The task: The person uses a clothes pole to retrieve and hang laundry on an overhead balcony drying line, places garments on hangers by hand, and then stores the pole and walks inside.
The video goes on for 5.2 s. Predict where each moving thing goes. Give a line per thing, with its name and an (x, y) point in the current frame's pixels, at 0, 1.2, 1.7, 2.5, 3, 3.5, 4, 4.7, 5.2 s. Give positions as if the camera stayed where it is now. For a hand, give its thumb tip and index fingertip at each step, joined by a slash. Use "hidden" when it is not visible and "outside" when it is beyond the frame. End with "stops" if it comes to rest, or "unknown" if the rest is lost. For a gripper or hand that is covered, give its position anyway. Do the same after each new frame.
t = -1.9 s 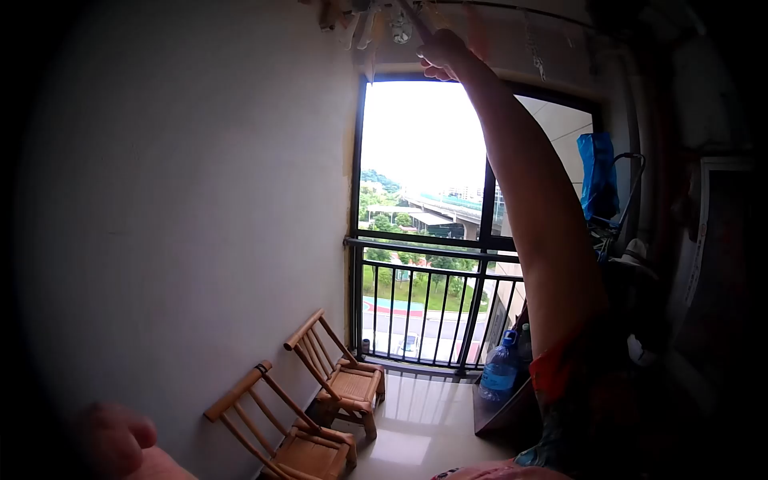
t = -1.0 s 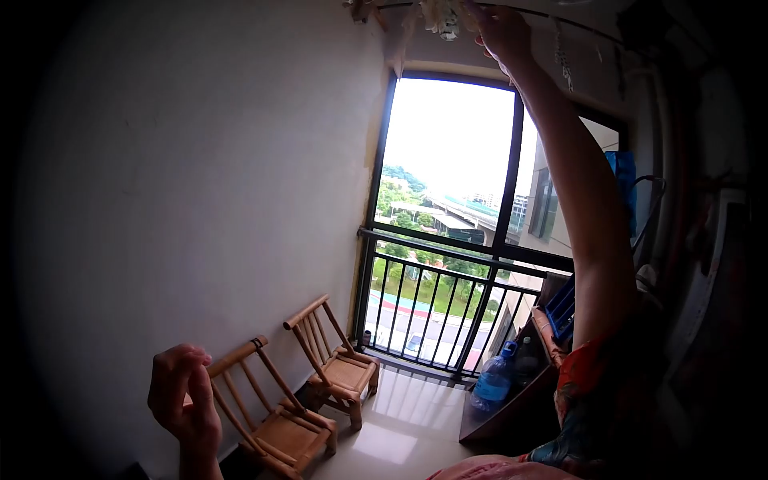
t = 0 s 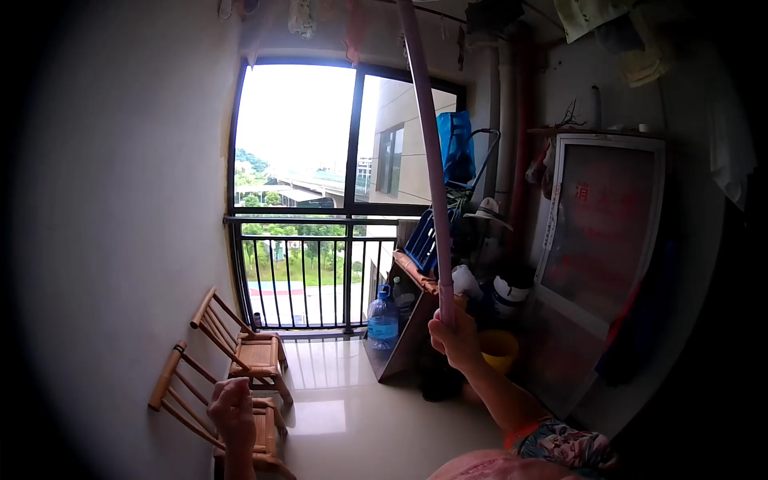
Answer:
purple clothes pole: (427, 120) hidden hidden hidden outside hidden hidden (401, 274) (400, 362)
left hand: (245, 388)/(246, 383) outside outside outside outside outside outside unknown

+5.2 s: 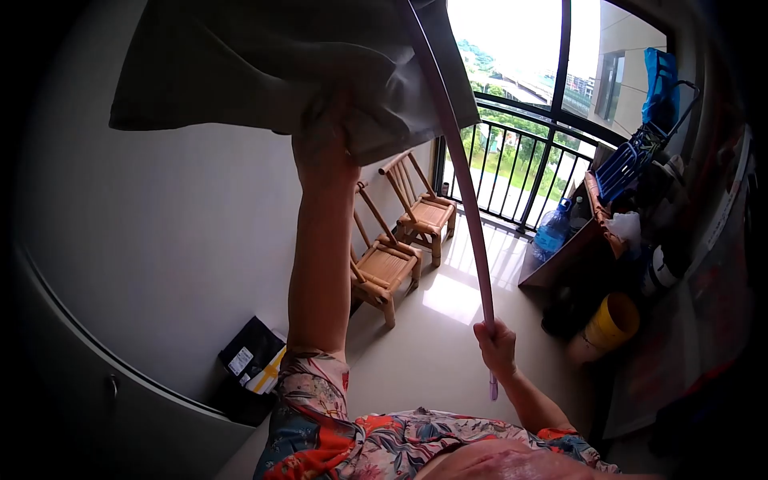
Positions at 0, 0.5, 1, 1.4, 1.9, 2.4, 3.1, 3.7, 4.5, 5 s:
purple clothes pole: (462, 174) (465, 196) (455, 202) (429, 226) (377, 256) (362, 282) (412, 167) (497, 101) outside outside
gray underwear with dark waistband: (300, 66) (375, 97) (349, 96) (301, 120) (221, 176) (225, 211) (266, 54) outside hidden hidden
left hand: (337, 86)/(318, 80) (352, 147)/(347, 142) (375, 194)/(376, 184) (341, 194)/(310, 182) (269, 203)/(275, 196) (271, 243)/(271, 243) (465, 220)/(463, 216) (536, 103)/(537, 106) (336, 242)/(337, 213) (281, 289)/(284, 273)
right hand: (476, 325)/(481, 336) (475, 328)/(478, 338) (467, 338)/(469, 348) (456, 338)/(459, 349) (435, 351)/(440, 359) (428, 361)/(434, 370) (469, 349)/(465, 344) (504, 378)/(506, 382) (470, 26)/(468, 41) outside

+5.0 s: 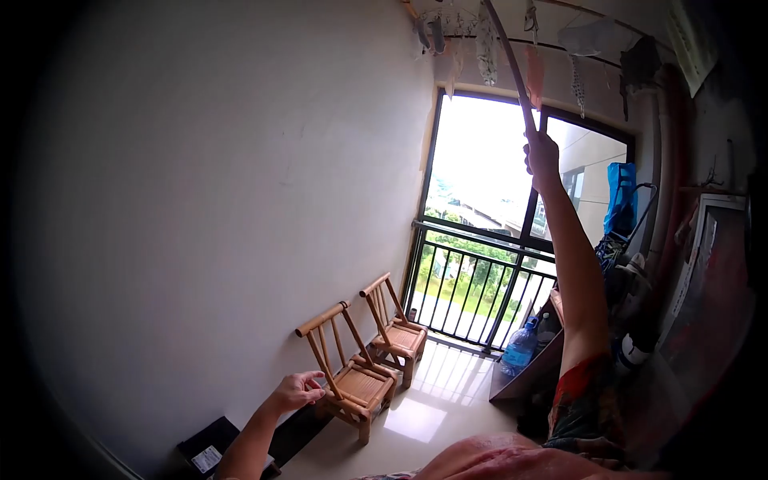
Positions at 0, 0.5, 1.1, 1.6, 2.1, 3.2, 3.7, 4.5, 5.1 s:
purple clothes pole: (508, 48) (522, 29) outside (498, 10) (491, 11) (495, 157) (473, 335) (457, 382) (415, 315)
gray underwear with dark waistband: hidden hidden hidden hidden hidden (434, 73) (352, 354) stops
green wire hanger: hidden hidden hidden hidden hidden hidden hidden (332, 323) (375, 355)
left hand: (324, 393)/(322, 376) (324, 400)/(325, 388) (315, 417)/(316, 408) (317, 427)/(318, 418) (321, 431)/(321, 422) (331, 325)/(329, 308) (382, 219)/(336, 199) (327, 334)/(329, 342) (364, 367)/(364, 374)
right hand: (528, 127)/(523, 136) (546, 118)/(543, 134) (518, 46)/(518, 62) (512, 60)/(513, 81) (508, 60)/(508, 79) (501, 266)/(493, 277) (486, 450)/(486, 455) (562, 441)/(566, 451) (428, 357)/(430, 362)

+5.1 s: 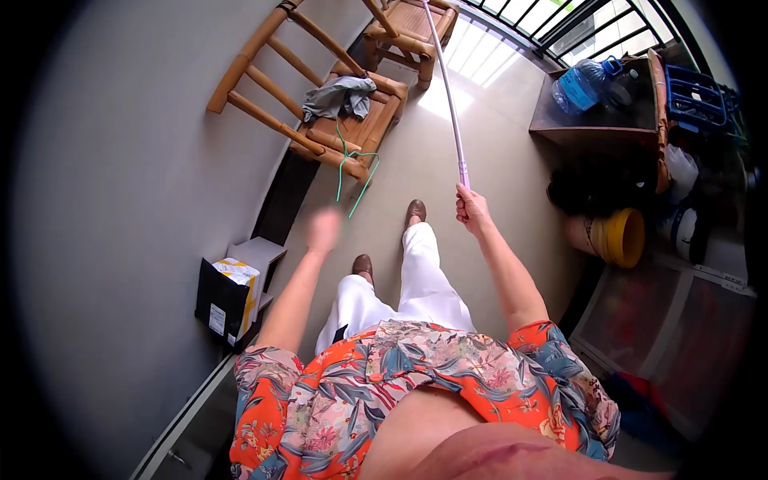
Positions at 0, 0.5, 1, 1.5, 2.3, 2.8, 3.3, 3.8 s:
purple clothes pole: (446, 84) (418, 48) (378, 98) (358, 93) stops
gray underwear with dark waistband: (338, 98) (338, 98) (338, 98) (338, 98) (333, 102) (429, 192) (417, 160) (404, 152)
green wire hanger: (355, 170) (359, 165) (352, 156) (357, 151) (394, 124) (440, 165) (455, 132) (494, 171)
left hand: (333, 220)/(336, 229) (357, 207)/(361, 215) (342, 194)/(345, 200) (354, 181)/(354, 184) (354, 124)/(354, 118) (415, 210)/(408, 195) (369, 172)/(373, 162) (355, 132)/(363, 121)
right hand: (459, 195)/(461, 207) (419, 121)/(420, 132) (375, 131)/(380, 133) (356, 138)/(359, 143) (393, 126)/(393, 127) (435, 168)/(433, 169) (479, 152)/(481, 151) (495, 169)/(492, 169)

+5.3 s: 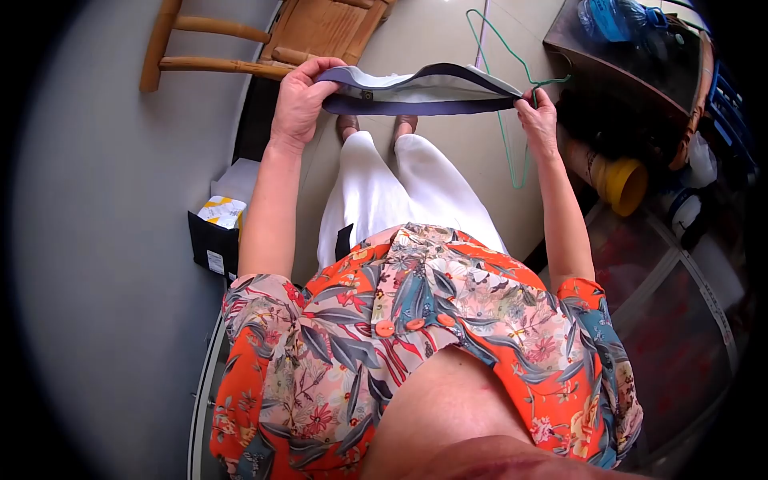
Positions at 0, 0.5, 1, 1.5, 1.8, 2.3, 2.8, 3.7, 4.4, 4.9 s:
gray underwear with dark waistband: (420, 91) (401, 80) (449, 52) (495, 58) (503, 50) (502, 59) (525, 76) outside (479, 17) (519, 5)
green wire hanger: (514, 96) (505, 59) (540, 75) (548, 62) (564, 29) (550, 41) (566, 56) outside outside outside
left hand: (340, 78)/(344, 65) (388, 50)/(388, 35) (422, 1)/outside outside outside outside outside outside outside outside
right hand: (517, 100)/(524, 102) (521, 81)/(518, 79) (612, 52)/(592, 45) (615, 61)/(595, 46) (619, 52)/(606, 33) (597, 57)/(585, 45) (610, 57)/(594, 42) (601, 44)/(604, 14) (601, 49)/(596, 22) outside

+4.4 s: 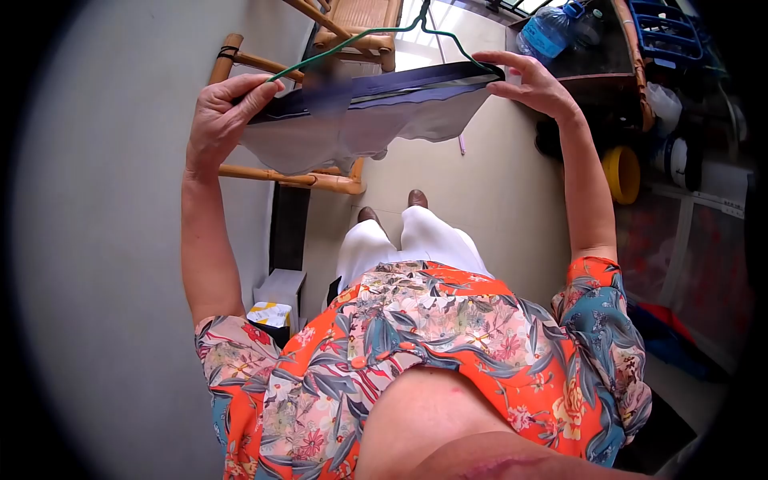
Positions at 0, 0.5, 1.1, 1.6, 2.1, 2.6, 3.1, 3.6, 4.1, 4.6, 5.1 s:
purple clothes pole: (442, 53) (442, 53) (442, 53) (442, 53) (442, 53) (442, 53) (453, 59) (541, 43) (551, 54) (615, 412) (619, 416)
gray underwear with dark waistband: (366, 114) (377, 98) (382, 123) (479, 64) (431, 49) (412, 61) (418, 65) (481, 59) outside (541, 452) (553, 439)
green wire hanger: (396, 50) (407, 60) (406, 87) (449, 53) (426, 55) (406, 68) (416, 75) (467, 49) outside outside outside
left hand: (273, 87)/(283, 81) (260, 100)/(264, 81) (290, 105)/(290, 76) (458, 57)/(447, 50) (434, 60)/(436, 63) (421, 76)/(422, 77) (430, 85)/(432, 85) (468, 56)/(467, 53) outside unknown
right hand: (486, 80)/(476, 58) (449, 43)/(438, 46) (444, 77)/(432, 78) (466, 73)/(457, 69) (461, 69)/(457, 66) (446, 105)/(447, 101) (456, 93)/(456, 95) (540, 118)/(541, 123) (548, 225)/(553, 232) (541, 314)/(542, 315) (540, 312)/(543, 313)

